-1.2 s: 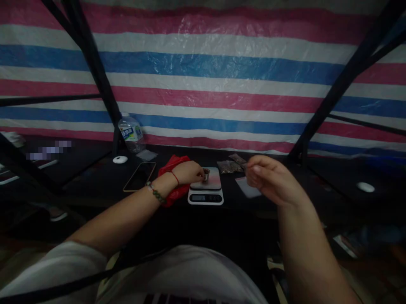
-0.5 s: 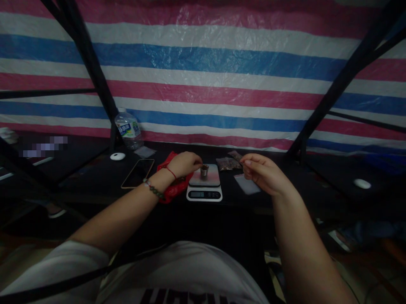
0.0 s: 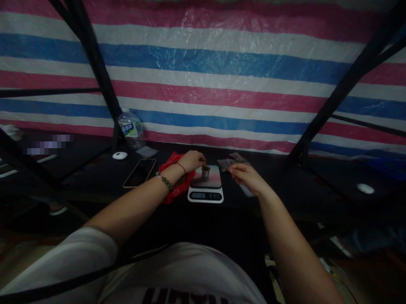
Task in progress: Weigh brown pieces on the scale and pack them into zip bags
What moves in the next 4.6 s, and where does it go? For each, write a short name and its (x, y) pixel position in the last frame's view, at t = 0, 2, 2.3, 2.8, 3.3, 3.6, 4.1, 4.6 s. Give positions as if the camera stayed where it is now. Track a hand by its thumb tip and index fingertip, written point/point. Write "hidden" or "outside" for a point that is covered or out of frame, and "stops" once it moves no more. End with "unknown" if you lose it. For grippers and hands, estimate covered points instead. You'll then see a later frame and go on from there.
small clear cup: (206, 171) (206, 171) (205, 173) (210, 161) (208, 171) (210, 169) (217, 166) (198, 163)
left hand: (204, 163)/(204, 163) (179, 179)/(179, 180) (183, 176)/(183, 180) (185, 169)/(185, 173) (183, 171)/(184, 173) (181, 178)/(181, 173) (180, 177)/(182, 172) (173, 171)/(180, 165)
right hand: (229, 171)/(229, 172) (225, 175)/(226, 169) (205, 175)/(208, 167) (207, 165)/(208, 158) (207, 173)/(208, 167) (209, 171)/(210, 165) (213, 169)/(214, 161) (194, 169)/(193, 158)

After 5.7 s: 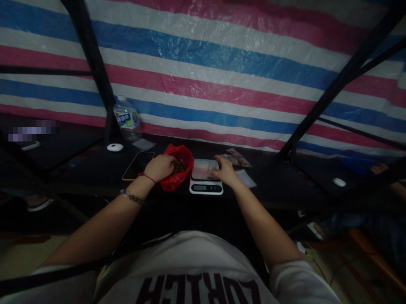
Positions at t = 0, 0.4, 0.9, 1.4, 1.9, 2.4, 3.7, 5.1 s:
small clear cup: (211, 167) (211, 167) (211, 167) (211, 167) (211, 167) (211, 167) (211, 167) (181, 166)
left hand: (174, 164)/(177, 164) (176, 165)/(177, 165) (176, 168)/(177, 168) (176, 169)/(177, 168) (176, 168)/(176, 168) (176, 168)/(177, 168) (178, 173)/(184, 167) (176, 172)/(177, 167)
right hand: (212, 170)/(214, 158) (232, 166)/(234, 172) (220, 188)/(225, 191) (220, 188)/(225, 191) (219, 188)/(225, 190) (219, 188)/(226, 191) (219, 171)/(222, 167) (177, 171)/(179, 170)

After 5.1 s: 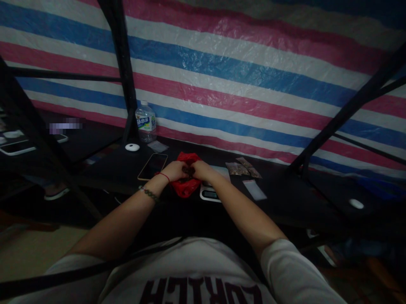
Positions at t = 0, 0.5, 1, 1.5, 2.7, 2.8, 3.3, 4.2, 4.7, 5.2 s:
small clear cup: (192, 171) (193, 167) (193, 165) (195, 165) (193, 172) (194, 170) (193, 169) (194, 167) (217, 157) (217, 164)
left hand: (188, 176)/(189, 171) (187, 168)/(192, 164) (188, 164)/(196, 163) (181, 160)/(188, 159) (188, 178)/(189, 175) (188, 174)/(189, 172) (188, 167)/(194, 165) (186, 158)/(190, 157) (188, 170)/(191, 171) (196, 164)/(199, 159)
right hand: (189, 175)/(190, 175) (190, 175)/(189, 168) (188, 172)/(185, 162) (191, 172)/(189, 163) (192, 177)/(189, 176) (192, 177)/(189, 172) (190, 177)/(188, 168) (191, 173)/(189, 165) (218, 161)/(213, 154) (216, 170)/(213, 161)

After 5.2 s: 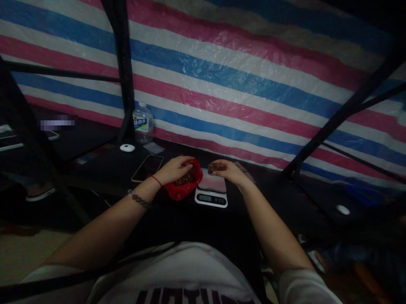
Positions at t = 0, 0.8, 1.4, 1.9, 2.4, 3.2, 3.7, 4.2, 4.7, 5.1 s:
small clear cup: (213, 168) (185, 165) (184, 165) (187, 166) (191, 167) (187, 167) (190, 169) stops
left hand: (192, 167)/(196, 162) (183, 157)/(187, 158) (179, 155)/(185, 157) (183, 155)/(189, 154) (184, 165)/(186, 159) (186, 161)/(188, 160) (182, 160)/(183, 156) (178, 160)/(179, 157) stops
right hand: (212, 174)/(209, 165) (188, 169)/(184, 160) (185, 172)/(184, 160) (184, 173)/(185, 163) (186, 173)/(189, 163) (190, 171)/(187, 163) (189, 175)/(187, 165) (188, 172)/(191, 163) (186, 175)/(189, 165) (186, 176)/(189, 165)

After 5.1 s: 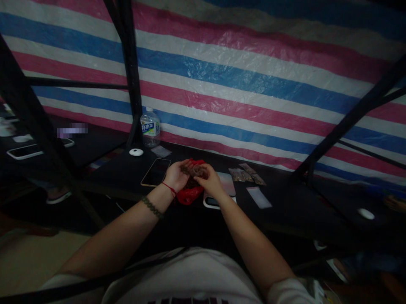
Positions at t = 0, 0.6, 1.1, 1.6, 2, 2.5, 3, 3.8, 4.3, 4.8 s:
small clear cup: (199, 171) (192, 175) (193, 175) (196, 172) (201, 169) (205, 171) (220, 172) (225, 181) stops
left hand: (186, 163)/(188, 160) (184, 158)/(188, 157) (186, 156)/(196, 154) (179, 150)/(193, 146) (194, 162)/(197, 159) (187, 166)/(194, 162) (193, 177)/(198, 178) (193, 184)/(199, 177) stops
right hand: (194, 179)/(196, 169) (189, 181)/(189, 172) (187, 180)/(189, 170) (190, 177)/(193, 165) (195, 174)/(198, 165) (199, 175)/(203, 162) (213, 176)/(218, 165) (241, 181)/(240, 177) (244, 187)/(240, 184) (244, 187)/(240, 185)

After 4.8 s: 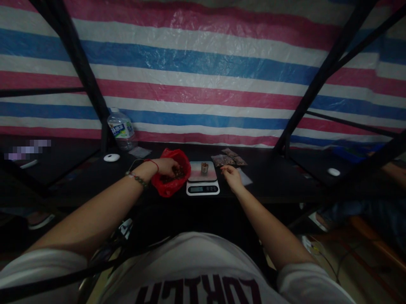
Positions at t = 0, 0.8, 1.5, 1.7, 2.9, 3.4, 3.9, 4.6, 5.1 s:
empty clear zip bag: (244, 177) (244, 177) (244, 177) (244, 177) (244, 177) (244, 177) (244, 177) (244, 177) (235, 164)
left hand: (173, 176)/(180, 173) (174, 172)/(177, 171) (207, 165)/(209, 165) (208, 165)/(209, 166) (180, 166)/(183, 167) (197, 169)/(197, 169) (175, 167)/(177, 166) (172, 173)/(172, 173) (171, 169)/(176, 162)
right hand: (223, 171)/(221, 169) (223, 171)/(221, 170) (222, 171)/(220, 170) (223, 172)/(220, 170) (223, 172)/(219, 170) (223, 172)/(220, 170) (229, 170)/(227, 169) (236, 176)/(235, 177) (237, 163)/(236, 162)

